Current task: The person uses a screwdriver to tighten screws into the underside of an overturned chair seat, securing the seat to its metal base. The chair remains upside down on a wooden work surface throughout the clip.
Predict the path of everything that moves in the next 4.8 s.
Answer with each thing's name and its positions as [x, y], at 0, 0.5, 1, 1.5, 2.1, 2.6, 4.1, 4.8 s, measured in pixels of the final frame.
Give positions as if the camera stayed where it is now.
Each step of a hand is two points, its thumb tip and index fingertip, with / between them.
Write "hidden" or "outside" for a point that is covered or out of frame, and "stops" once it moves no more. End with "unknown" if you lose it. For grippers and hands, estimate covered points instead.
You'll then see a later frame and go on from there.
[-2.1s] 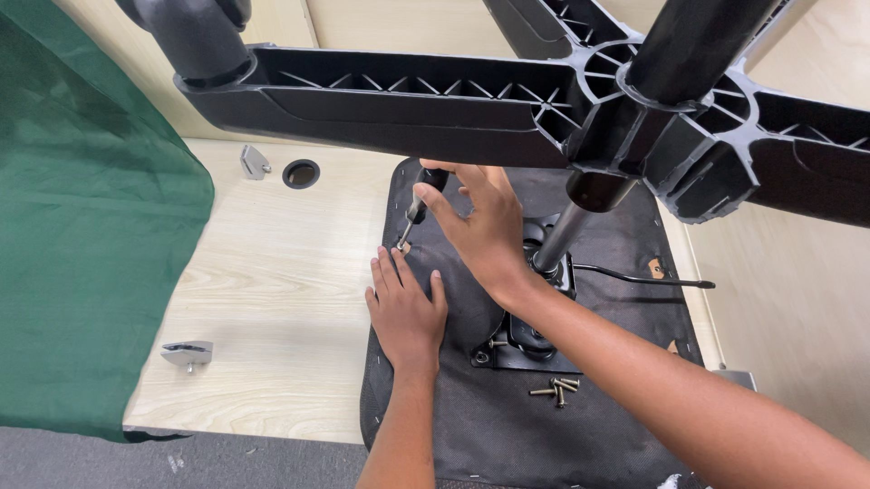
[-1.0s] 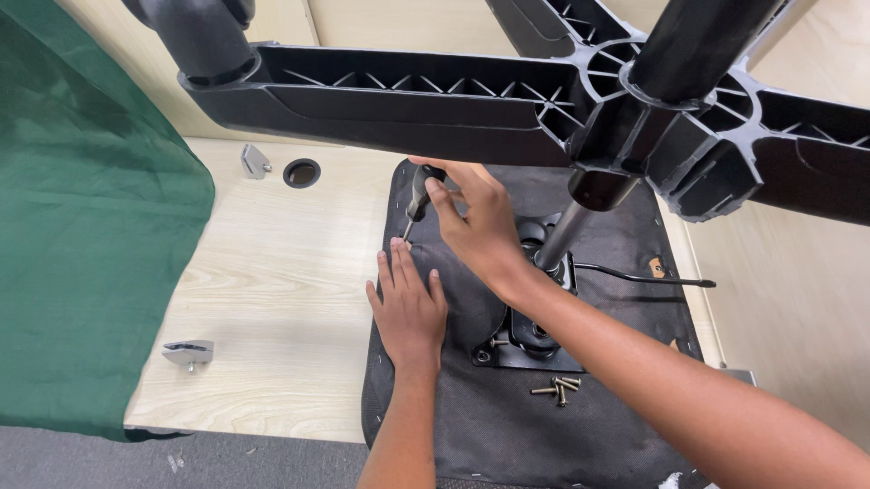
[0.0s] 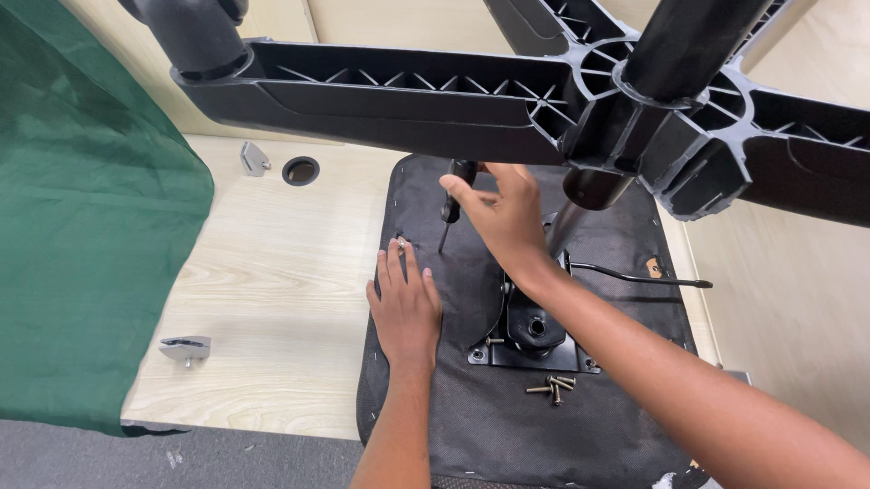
black-handled screwdriver: [451, 206] [423, 199] [422, 199] [420, 201] [403, 200] [404, 199] [408, 201] [413, 200]
right hand: [447, 178]/[456, 164] [428, 180]/[440, 153] [425, 182]/[435, 163] [423, 184]/[433, 157] [399, 183]/[403, 165] [403, 176]/[409, 169] [405, 190]/[407, 157] [406, 180]/[419, 153]

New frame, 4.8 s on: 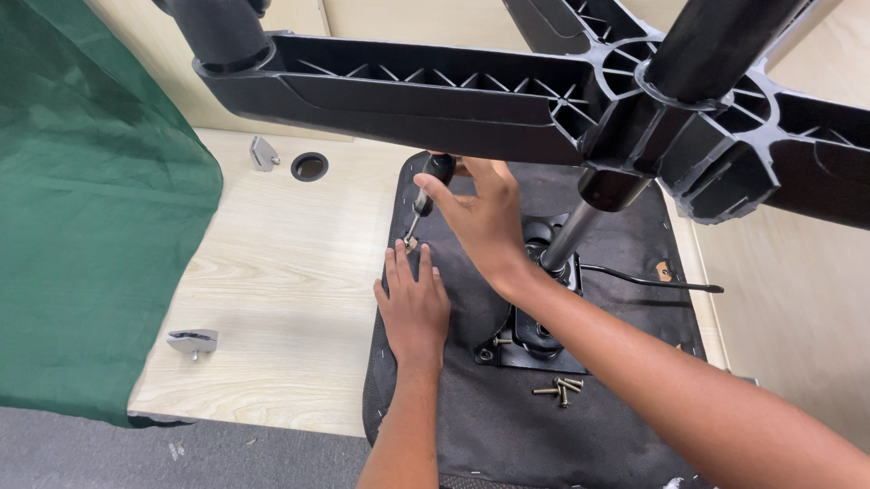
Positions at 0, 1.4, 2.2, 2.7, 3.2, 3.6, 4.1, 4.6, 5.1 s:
right hand: [420, 179]/[433, 152] [414, 181]/[408, 153] [412, 171]/[418, 138] [416, 176]/[421, 150] [404, 189]/[412, 160] [405, 183]/[411, 158] [410, 166]/[417, 147] [408, 177]/[423, 155] [413, 186]/[424, 169]

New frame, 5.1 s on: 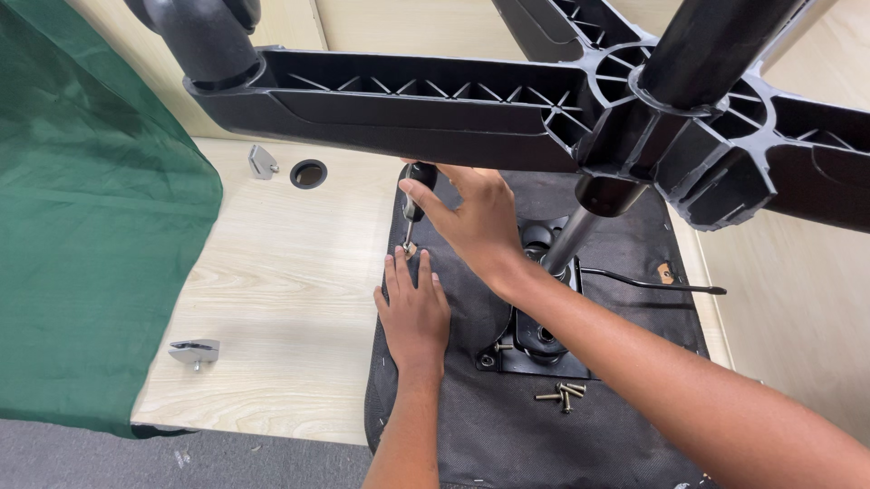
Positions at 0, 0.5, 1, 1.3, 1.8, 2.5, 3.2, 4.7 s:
right hand: [410, 193]/[421, 176] [412, 178]/[421, 167] [404, 186]/[418, 163] [420, 176]/[421, 167] [406, 187]/[420, 175] [413, 184]/[425, 186] [410, 179]/[426, 189] [418, 168]/[417, 174]

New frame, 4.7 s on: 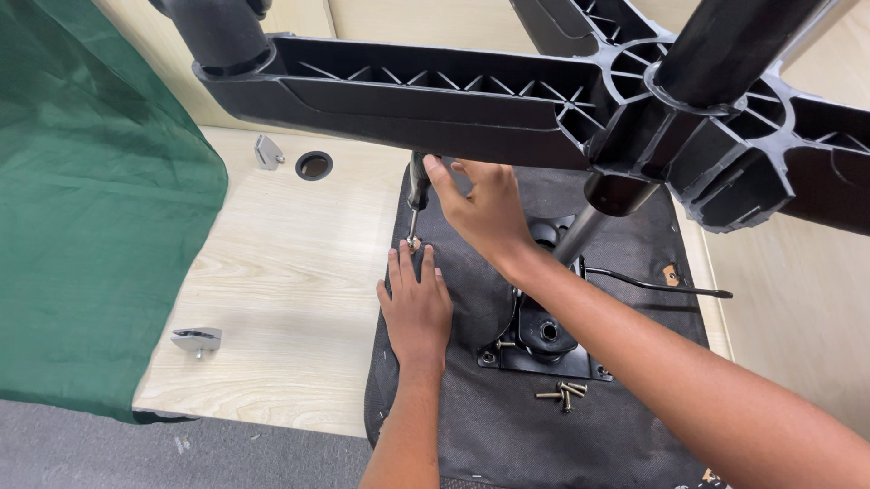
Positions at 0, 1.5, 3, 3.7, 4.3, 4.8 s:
black-handled screwdriver: [417, 196] [419, 194] [428, 190] [444, 190] [481, 211] [494, 217]
right hand: [427, 161]/[425, 167] [422, 165]/[441, 193] [428, 170]/[444, 156] [452, 157]/[449, 149] [503, 155]/[506, 188] [481, 183]/[479, 170]

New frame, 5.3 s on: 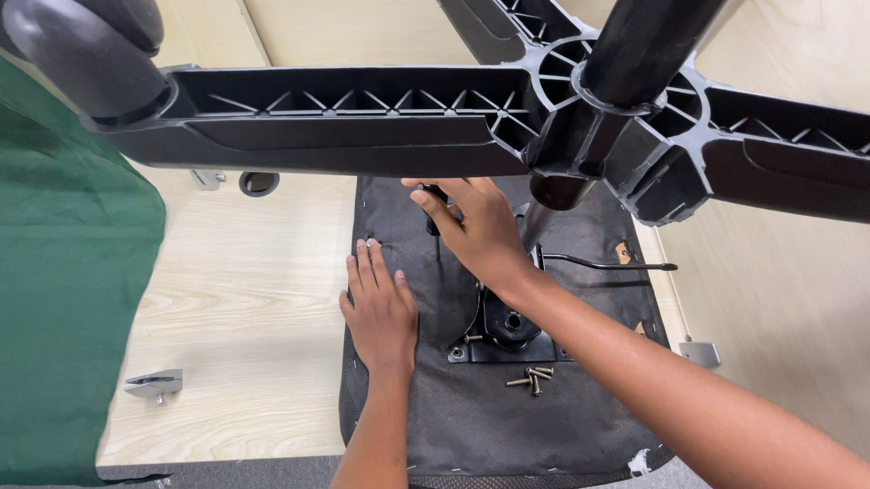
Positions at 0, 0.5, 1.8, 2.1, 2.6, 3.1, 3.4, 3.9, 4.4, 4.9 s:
left hand: [397, 272]/[372, 244] [374, 250]/[359, 234] [378, 245]/[372, 233] [375, 236]/[360, 251] [385, 240]/[369, 248] [377, 230]/[359, 257] [389, 244]/[369, 242] [358, 237]/[358, 247] [370, 245]/[360, 245] [358, 235]/[356, 242]
right hand: [412, 199]/[409, 182] [428, 196]/[428, 179] [432, 193]/[434, 172] stops

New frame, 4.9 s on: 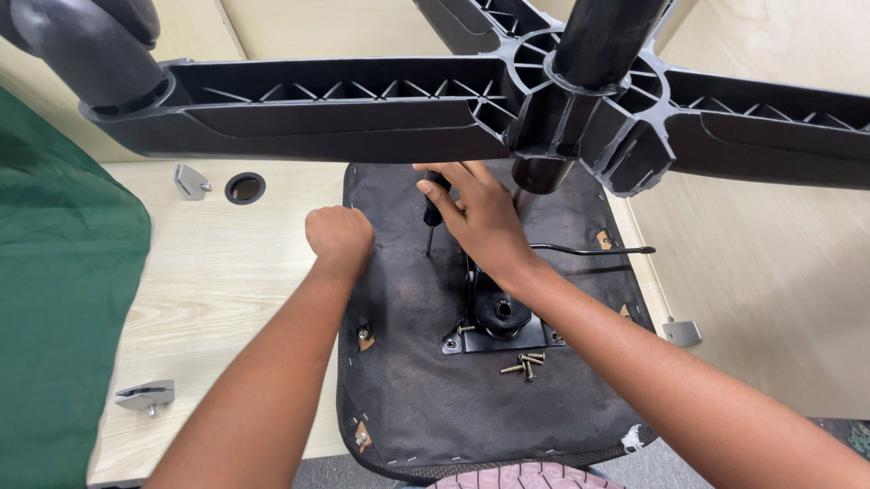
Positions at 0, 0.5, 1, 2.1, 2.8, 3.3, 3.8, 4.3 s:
metal screw: hidden hidden hidden hidden hidden [460, 303] [494, 362] [487, 362]
left hand: [349, 236]/[348, 243] [357, 239]/[350, 255] [363, 237]/[358, 241] [358, 242]/[352, 257] [375, 223]/[362, 239] [456, 308]/[450, 306] [493, 369]/[489, 353] [399, 334]/[385, 316]
right hand: [420, 187]/[418, 167] [418, 188]/[417, 167] [420, 187]/[418, 165] [421, 187]/[421, 168] [420, 185]/[419, 166] [419, 186]/[421, 165] [415, 188]/[416, 165] [414, 208]/[429, 168]

